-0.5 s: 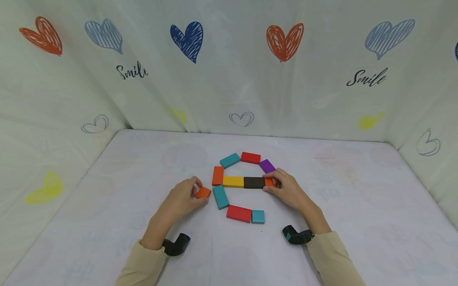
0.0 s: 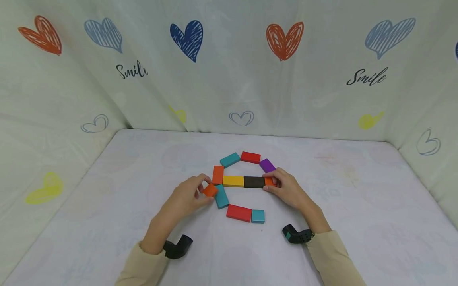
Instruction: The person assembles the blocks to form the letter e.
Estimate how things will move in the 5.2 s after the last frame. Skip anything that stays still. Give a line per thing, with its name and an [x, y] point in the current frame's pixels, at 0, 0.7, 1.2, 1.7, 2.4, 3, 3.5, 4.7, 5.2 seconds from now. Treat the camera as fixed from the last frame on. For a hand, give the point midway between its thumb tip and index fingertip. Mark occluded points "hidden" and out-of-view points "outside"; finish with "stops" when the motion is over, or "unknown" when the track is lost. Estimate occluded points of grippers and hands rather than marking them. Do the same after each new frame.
orange square block: [210, 191] [237, 197] [259, 208] [271, 214] stops
left hand: [208, 195] [234, 202] [255, 213] [265, 219] [268, 220] [266, 220] [266, 220] [231, 212] [213, 199]

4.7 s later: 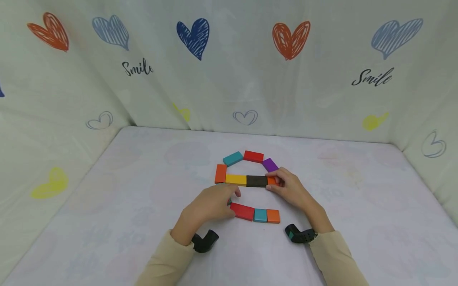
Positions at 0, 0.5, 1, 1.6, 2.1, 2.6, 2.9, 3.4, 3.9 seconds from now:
left hand: [234, 210] [216, 197] [215, 199] [215, 198] [226, 203] [236, 213] stops

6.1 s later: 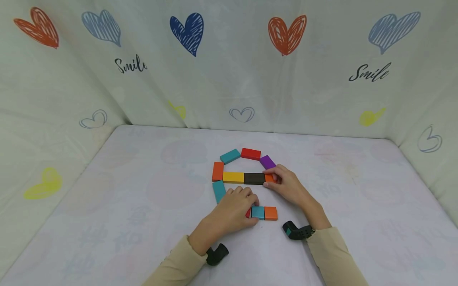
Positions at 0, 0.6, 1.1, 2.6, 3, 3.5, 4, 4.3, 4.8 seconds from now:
left hand: [255, 217] [254, 216] [254, 216] [267, 216] [266, 217] stops

